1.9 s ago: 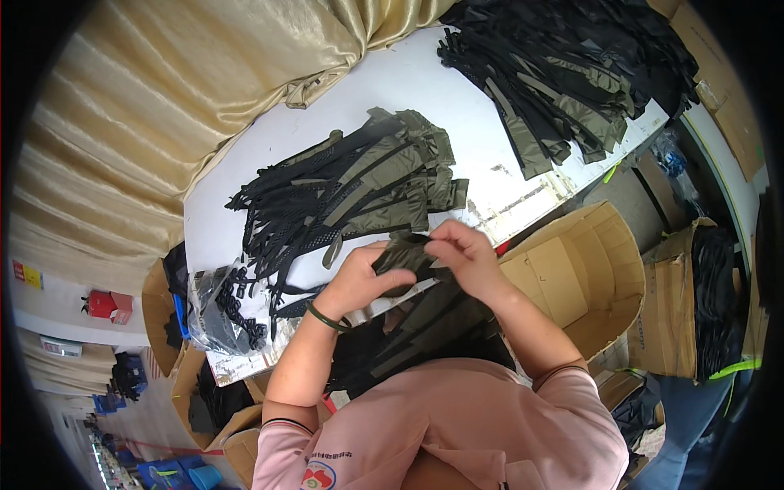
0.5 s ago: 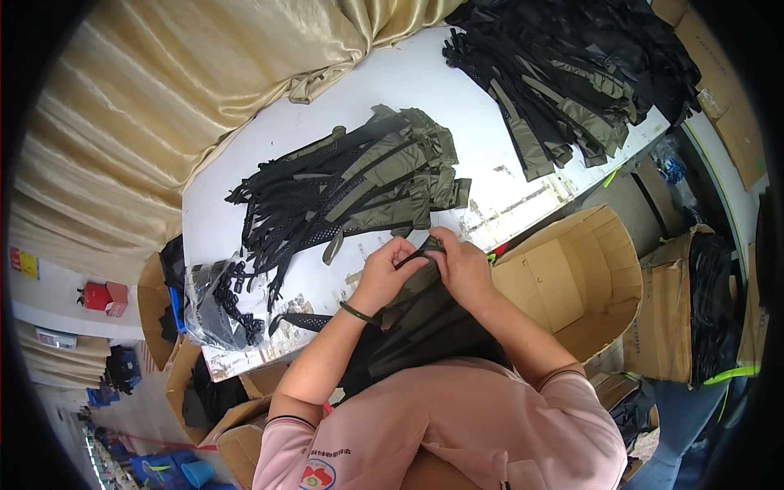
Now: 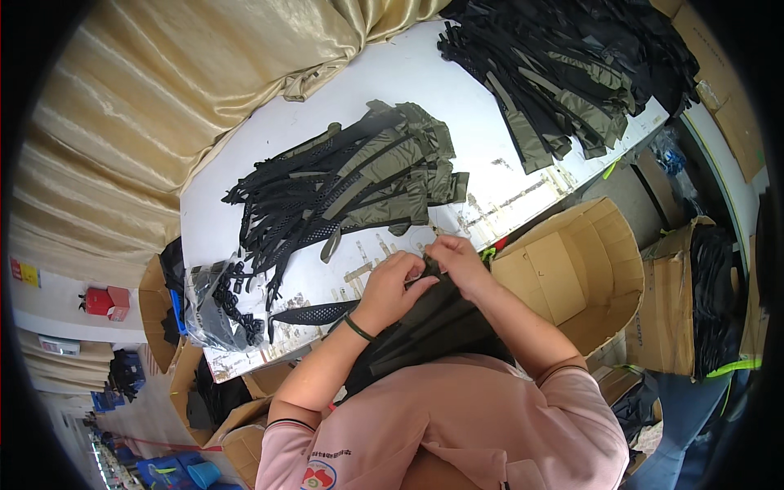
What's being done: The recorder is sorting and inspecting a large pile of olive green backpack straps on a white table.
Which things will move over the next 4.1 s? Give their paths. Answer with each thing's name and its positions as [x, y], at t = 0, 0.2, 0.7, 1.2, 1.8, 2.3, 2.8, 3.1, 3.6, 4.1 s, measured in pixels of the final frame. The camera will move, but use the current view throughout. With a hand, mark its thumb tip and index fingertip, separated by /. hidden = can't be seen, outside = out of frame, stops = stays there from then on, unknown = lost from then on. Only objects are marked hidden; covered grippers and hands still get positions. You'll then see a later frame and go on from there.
olive green backpack strap: [398, 300] [402, 295] [397, 301] [394, 302] [429, 328] [419, 348] hidden hidden hidden hidden
olive green backpack strap: hidden hidden hidden hidden hidden [301, 146] [301, 146] [301, 146] [304, 151] [282, 103]
left hand: [426, 277]/[418, 272] [418, 269]/[420, 262] [411, 270]/[416, 259] [415, 267]/[423, 275] [377, 372]/[360, 367] [348, 205]/[325, 172] [380, 252]/[354, 214] [367, 230]/[347, 205] [290, 155]/[285, 151] [264, 118]/[260, 116]
right hand: [429, 247]/[436, 261] [440, 246]/[434, 252] [433, 268]/[436, 264] [434, 263]/[439, 265] [485, 302]/[492, 302] [390, 216]/[390, 173] [416, 249]/[411, 210] [420, 253]/[415, 216] stops

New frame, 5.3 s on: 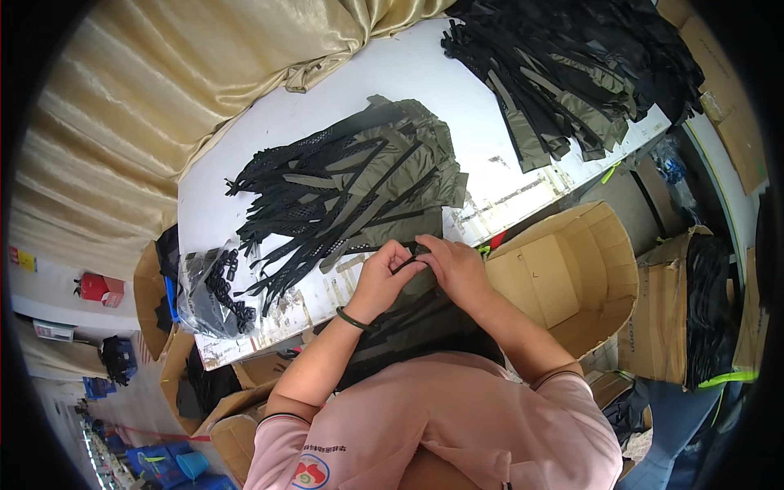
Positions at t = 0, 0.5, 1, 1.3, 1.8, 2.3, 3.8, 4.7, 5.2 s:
olive green backpack strap: [402, 292] [403, 303] [399, 294] [394, 308] [398, 305] [408, 309] hidden hidden hidden
olive green backpack strap: hidden hidden hidden hidden hidden hidden [429, 281] [393, 297] [404, 306]
left hand: [421, 266]/[409, 265] [427, 287]/[416, 284] [400, 265]/[405, 257] [417, 273]/[419, 262] [411, 286]/[413, 287] [364, 367]/[350, 353] [428, 284]/[420, 282] [418, 268]/[422, 257] [427, 278]/[424, 279]
right hand: [428, 262]/[426, 242] [428, 253]/[432, 266] [429, 294]/[413, 281] [438, 274]/[435, 268] [430, 272]/[434, 274] [487, 268]/[493, 266] [437, 244]/[440, 251] [441, 248]/[448, 240] [411, 260]/[421, 258]

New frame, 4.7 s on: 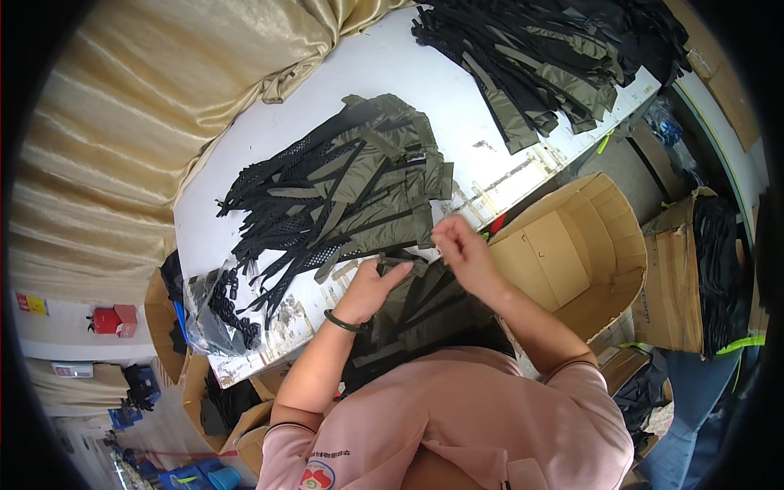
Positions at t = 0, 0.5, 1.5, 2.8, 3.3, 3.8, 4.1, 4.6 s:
olive green backpack strap: hidden hidden [366, 190] [393, 292] [384, 305] [383, 311] [383, 309] [376, 298]
left hand: [411, 269]/[415, 256] [421, 277]/[420, 278] [356, 218]/[344, 213] [409, 280]/[395, 279] [385, 264]/[391, 260] [384, 264]/[393, 260] [405, 273]/[402, 257] [388, 260]/[397, 263]
right hand: [432, 245]/[439, 236] [401, 262]/[411, 259] [434, 242]/[439, 223] [413, 242]/[423, 250] [418, 282]/[406, 282] [405, 280]/[400, 284] [414, 271]/[417, 264] [431, 244]/[437, 245]

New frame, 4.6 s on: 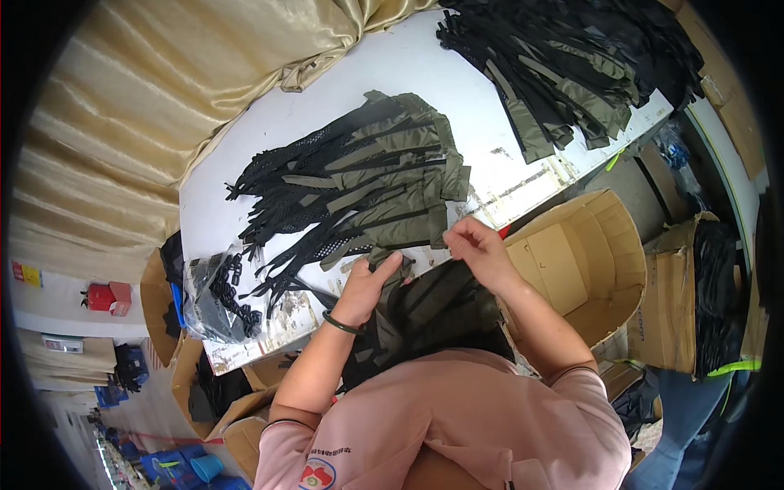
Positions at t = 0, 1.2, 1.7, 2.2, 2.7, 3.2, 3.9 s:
olive green backpack strap: [385, 294] [424, 332] hidden hidden hidden hidden hidden
olive green backpack strap: hidden [374, 240] [402, 235] [390, 251] [410, 277] [417, 293] [400, 296]
left hand: [400, 256]/[408, 260] [363, 369]/[353, 363] [405, 247]/[400, 224] [425, 236]/[415, 231] [428, 254]/[413, 253] [428, 274]/[418, 273] [418, 267]/[421, 255]
right hand: [443, 244]/[449, 245] [491, 295]/[500, 291] [436, 220]/[448, 216] [438, 248]/[447, 228] [429, 244]/[432, 228] [427, 246]/[428, 256] [437, 266]/[438, 260]

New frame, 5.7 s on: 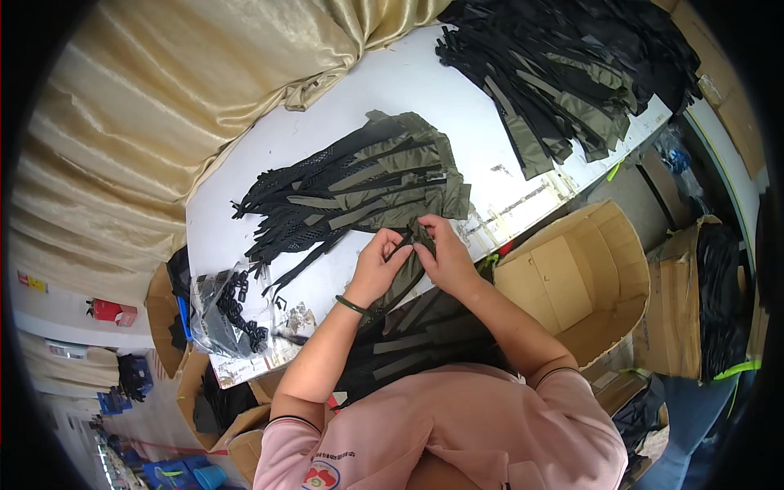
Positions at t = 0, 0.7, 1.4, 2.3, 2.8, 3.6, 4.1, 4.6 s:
olive green backpack strap: [398, 282] [427, 292] [399, 314] [402, 320] [433, 341] hidden hidden hidden
olive green backpack strap: hidden hidden hidden hidden hidden [412, 266] [418, 285] [401, 294]
left hand: [408, 252]/[402, 249] [430, 292]/[419, 294] [403, 271]/[408, 265] [424, 301]/[424, 299] [389, 367]/[379, 362] [429, 257]/[423, 246] [432, 268]/[418, 273] [417, 266]/[419, 261]
right hand: [419, 249]/[425, 225] [437, 246]/[440, 253] [426, 293]/[410, 288] [432, 300]/[432, 288] [491, 291]/[504, 280] [442, 251]/[447, 244] [436, 233]/[442, 240] [435, 265]/[427, 262]

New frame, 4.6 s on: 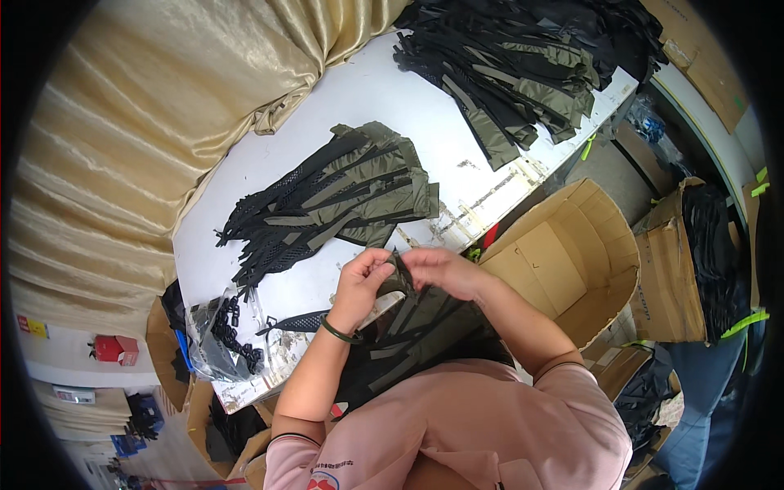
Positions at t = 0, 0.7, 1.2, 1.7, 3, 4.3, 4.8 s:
olive green backpack strap: [382, 298] [382, 298] [382, 311] [429, 341] hidden hidden hidden
left hand: [394, 269]/[395, 264] [395, 271]/[398, 271] [408, 280]/[403, 283] [380, 388]/[362, 383] [402, 265]/[392, 265] [399, 278]/[397, 268] [397, 318]/[401, 309]
right hand: [412, 265]/[403, 264] [413, 260]/[418, 252] [394, 266]/[400, 260] [477, 274]/[485, 275] [414, 258]/[413, 243] [418, 268]/[417, 262] [436, 249]/[440, 246]

